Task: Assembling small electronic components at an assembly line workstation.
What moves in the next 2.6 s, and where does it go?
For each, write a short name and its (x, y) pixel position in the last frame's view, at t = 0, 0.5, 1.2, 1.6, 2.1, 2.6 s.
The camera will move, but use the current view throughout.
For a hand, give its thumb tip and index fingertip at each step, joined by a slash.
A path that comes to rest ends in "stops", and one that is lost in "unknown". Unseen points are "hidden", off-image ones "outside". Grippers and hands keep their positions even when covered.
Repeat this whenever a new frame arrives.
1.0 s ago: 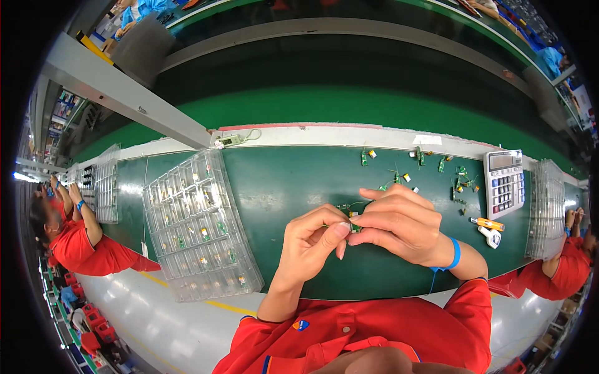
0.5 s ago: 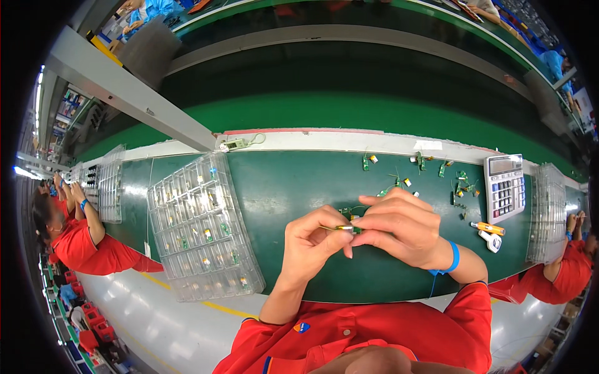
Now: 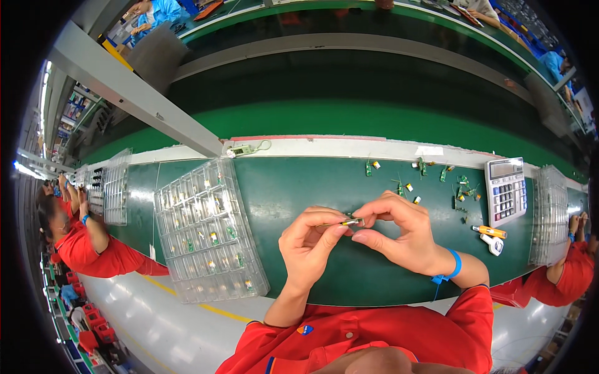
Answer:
small green circuit board with battery: (353, 222) (355, 228) (358, 223) (352, 224) (354, 234) (354, 234)
left hand: (342, 227)/(340, 219) (346, 232)/(342, 225) (348, 225)/(347, 224) (342, 223)/(344, 222) (350, 235)/(349, 233) (349, 236)/(348, 234)
right hand: (358, 235)/(361, 214) (359, 234)/(363, 223) (357, 239)/(364, 216) (354, 232)/(362, 217) (360, 239)/(362, 227) (359, 239)/(362, 226)

